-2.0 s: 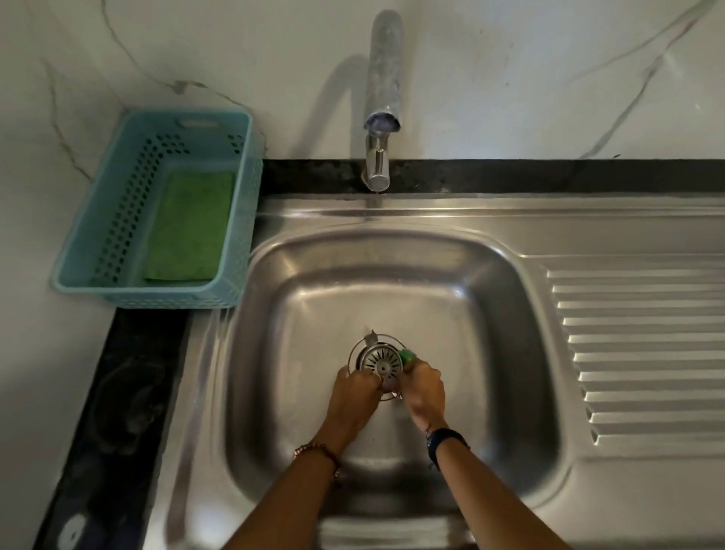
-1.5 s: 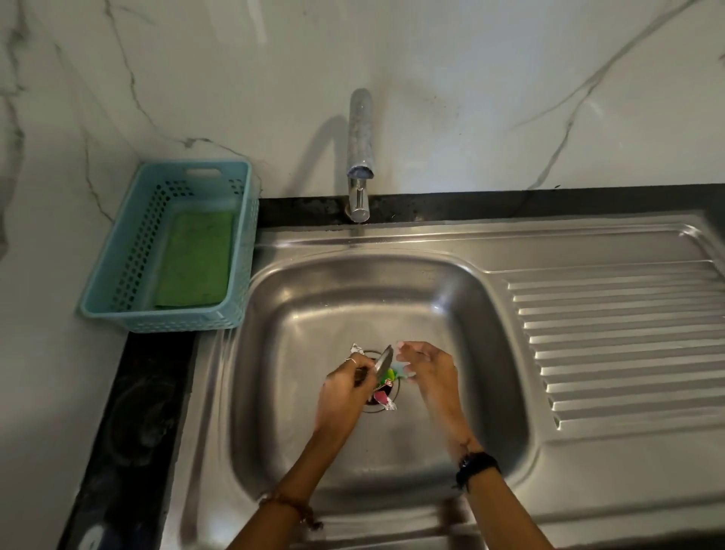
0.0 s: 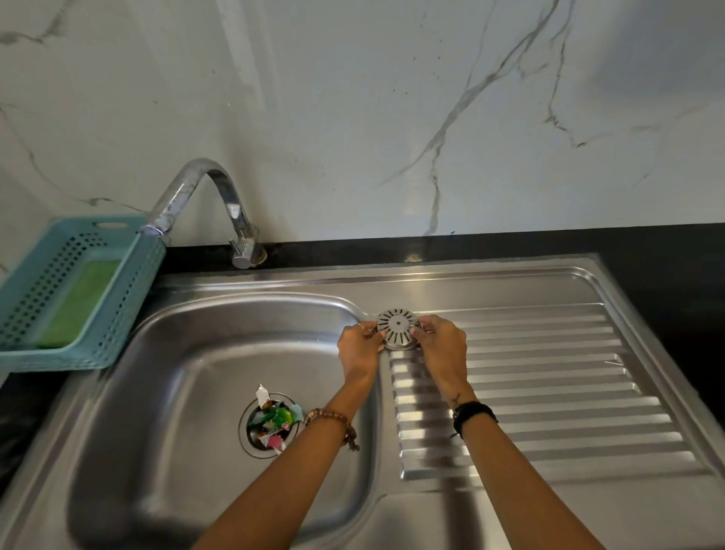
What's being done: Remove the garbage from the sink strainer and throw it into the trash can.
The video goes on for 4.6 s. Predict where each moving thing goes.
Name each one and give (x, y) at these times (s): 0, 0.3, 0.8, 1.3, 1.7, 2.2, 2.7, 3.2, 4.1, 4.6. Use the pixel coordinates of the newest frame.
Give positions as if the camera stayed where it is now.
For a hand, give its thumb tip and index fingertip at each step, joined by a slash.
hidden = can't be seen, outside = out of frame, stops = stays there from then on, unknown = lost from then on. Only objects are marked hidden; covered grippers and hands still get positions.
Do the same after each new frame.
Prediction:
green and silver wrapper scraps: (282, 417) (282, 417) (282, 417) (274, 421) (276, 405) (212, 447) outside outside outside outside
left hand: (380, 333)/(377, 328) (362, 346)/(365, 345) (247, 431)/(250, 430) (262, 428)/(259, 435) (244, 419)/(246, 420) (154, 485)/(156, 486) outside outside outside outside
right hand: (414, 326)/(419, 317) (390, 325)/(392, 318) (282, 406)/(288, 408) (284, 420)/(290, 420) (278, 409)/(276, 422) (207, 463)/(201, 473) outside outside outside outside

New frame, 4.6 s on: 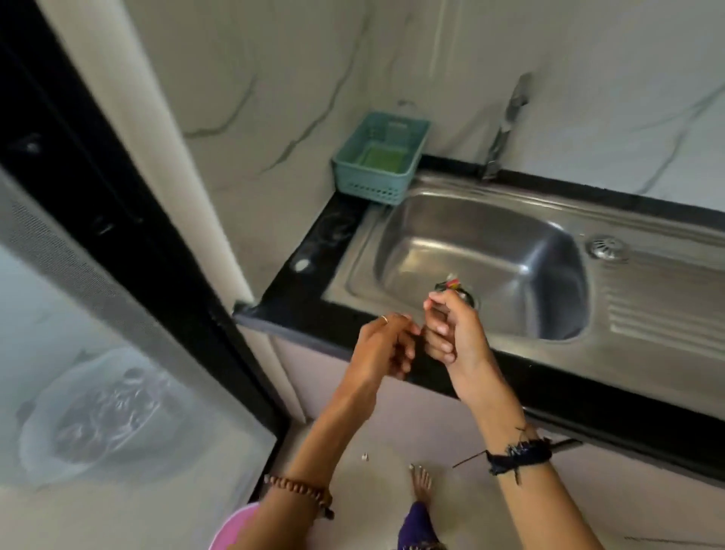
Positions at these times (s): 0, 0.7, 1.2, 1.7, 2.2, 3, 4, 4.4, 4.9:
pink, orange and silver wrapper scraps: (453, 285) (458, 279) (450, 281) (456, 271) (428, 259) outside outside hidden hidden
green and white wrapper scraps: (446, 303) (446, 303) (446, 303) (466, 282) hidden hidden hidden (458, 285) (458, 285)
left hand: (407, 321)/(419, 339) (461, 270)/(455, 269) (447, 276)/(441, 279) (451, 269)/(448, 267) (419, 261)/(419, 256) outside (235, 493)/(237, 502) (414, 285)/(426, 299) (440, 276)/(438, 271)
right hand: (429, 295)/(429, 313) (463, 289)/(464, 295) (463, 292)/(456, 292) (472, 280)/(471, 281) (433, 265)/(436, 262) outside (239, 462)/(247, 476) (420, 263)/(429, 279) (471, 281)/(469, 288)

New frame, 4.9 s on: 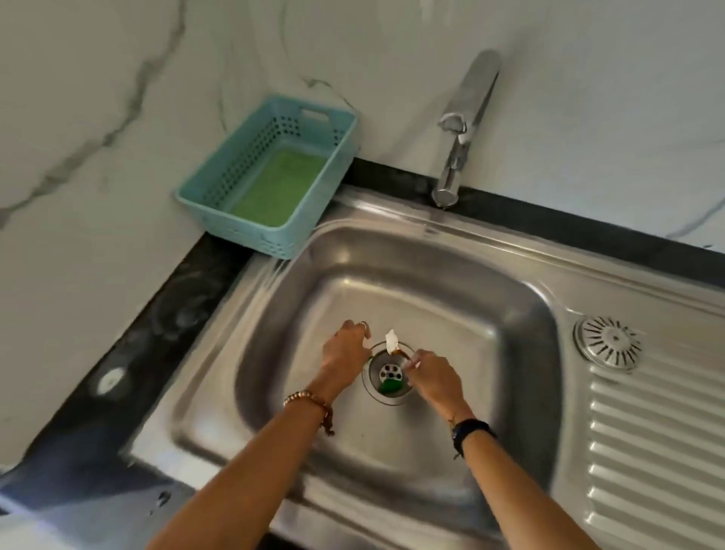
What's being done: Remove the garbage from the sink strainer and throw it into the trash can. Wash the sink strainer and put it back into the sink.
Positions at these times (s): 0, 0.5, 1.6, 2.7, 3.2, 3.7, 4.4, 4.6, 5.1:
round metal sink strainer: (608, 341) (608, 341) (608, 341) hidden hidden hidden (602, 334) (583, 333) (497, 314)
green and white wrapper scraps: (391, 369) (390, 354) (384, 350) outside outside outside hidden hidden hidden
left hand: (367, 349)/(368, 337) (367, 361)/(373, 356) (348, 376)/(354, 373) outside outside outside (566, 384)/(581, 389) (582, 344)/(585, 344) (492, 314)/(497, 313)
right hand: (409, 361)/(407, 367) (400, 371)/(397, 362) (394, 346)/(402, 349) outside outside outside (615, 352)/(614, 354) (592, 341)/(633, 327) (511, 297)/(533, 277)

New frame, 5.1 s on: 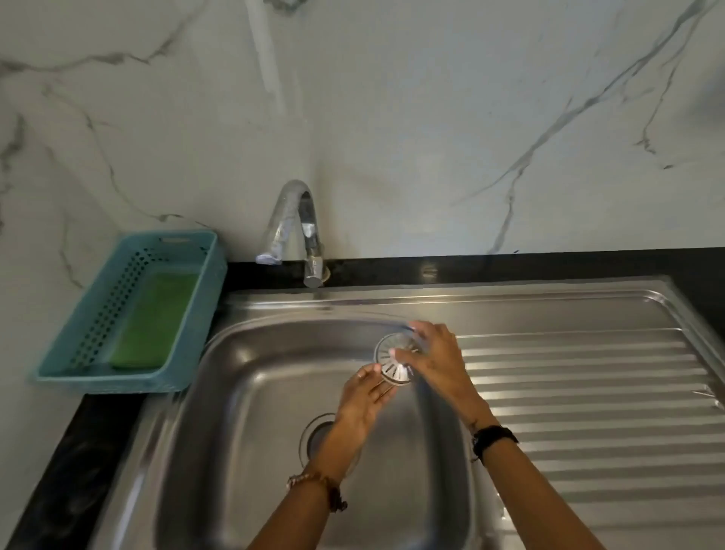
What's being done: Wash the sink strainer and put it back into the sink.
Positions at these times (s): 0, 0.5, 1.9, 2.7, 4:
round metal sink strainer: (398, 357) (316, 353) (301, 371) (299, 360) (302, 384)
left hand: (383, 368)/(387, 365) (304, 358)/(307, 355) (286, 369)/(285, 374) (276, 370)/(276, 355) (298, 400)/(304, 396)
right hand: (391, 350)/(404, 324) (310, 301)/(298, 259) (323, 366)/(318, 362) (317, 367)/(326, 342) (316, 380)/(317, 379)

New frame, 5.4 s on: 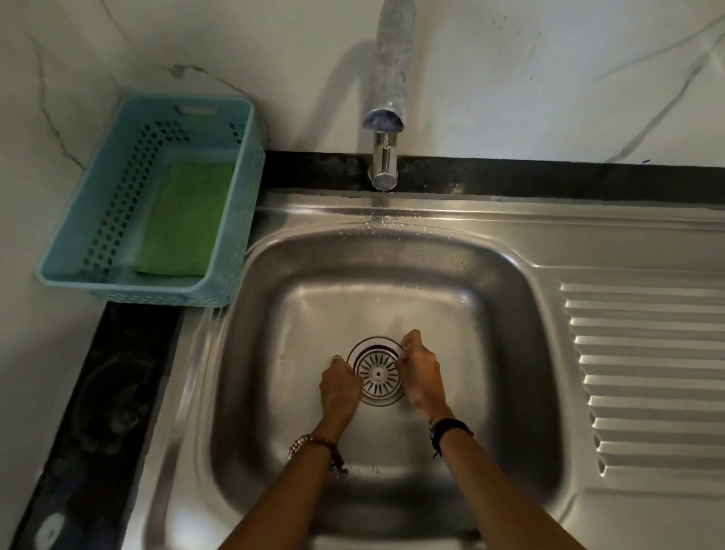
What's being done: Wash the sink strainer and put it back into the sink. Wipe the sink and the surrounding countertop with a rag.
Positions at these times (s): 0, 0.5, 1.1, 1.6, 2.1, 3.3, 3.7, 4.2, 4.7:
green cleaning rag: (186, 218) (186, 218) (186, 218) (186, 218) (199, 201) (317, 202) (288, 255) (347, 222) (372, 223)
teal plastic basket: (159, 202) (159, 202) (159, 202) (159, 202) (159, 202) (179, 200) (183, 201) (215, 209) (177, 202)
left hand: (356, 380)/(351, 375) (361, 371)/(335, 348) (373, 394)/(362, 340) (178, 258)/(134, 206) (206, 285)/(77, 218) (217, 257)/(208, 270) (218, 260)/(214, 250) (298, 287)/(292, 203) (239, 265)/(230, 195)
right hand: (404, 357)/(402, 351) (395, 357)/(398, 350) (366, 383)/(369, 346) (148, 199)/(140, 195) (157, 234)/(180, 193) (315, 238)/(298, 173) (244, 278)/(220, 241) (317, 254)/(293, 205) (375, 259)/(348, 204)

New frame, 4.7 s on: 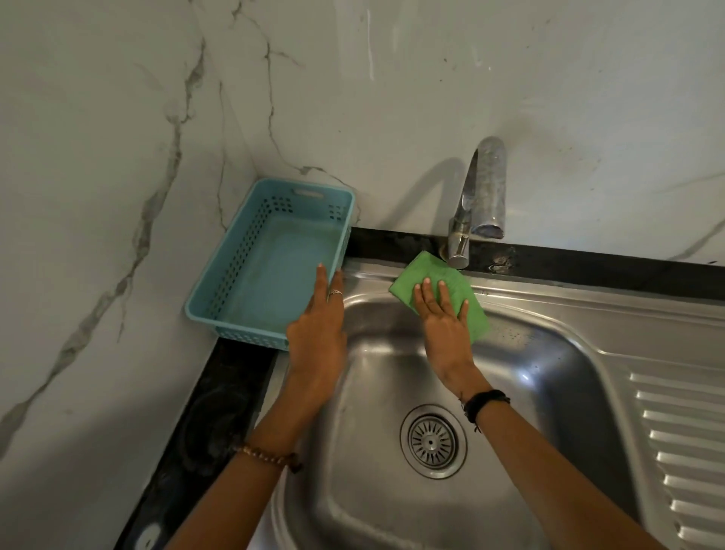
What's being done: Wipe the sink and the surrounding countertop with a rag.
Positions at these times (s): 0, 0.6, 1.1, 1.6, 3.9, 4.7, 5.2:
green cleaning rag: (439, 295) (481, 301) (511, 306) (475, 290) hidden (590, 316) outside
left hand: (332, 321)/(335, 264) (382, 327)/(393, 276) (383, 329)/(393, 276) (378, 317)/(395, 274) (559, 330)/(547, 287) (535, 307)/(532, 292) (541, 309)/(535, 306)
right hand: (441, 328)/(422, 278) (480, 329)/(456, 279) (489, 330)/(502, 286) (481, 338)/(469, 286) unknown

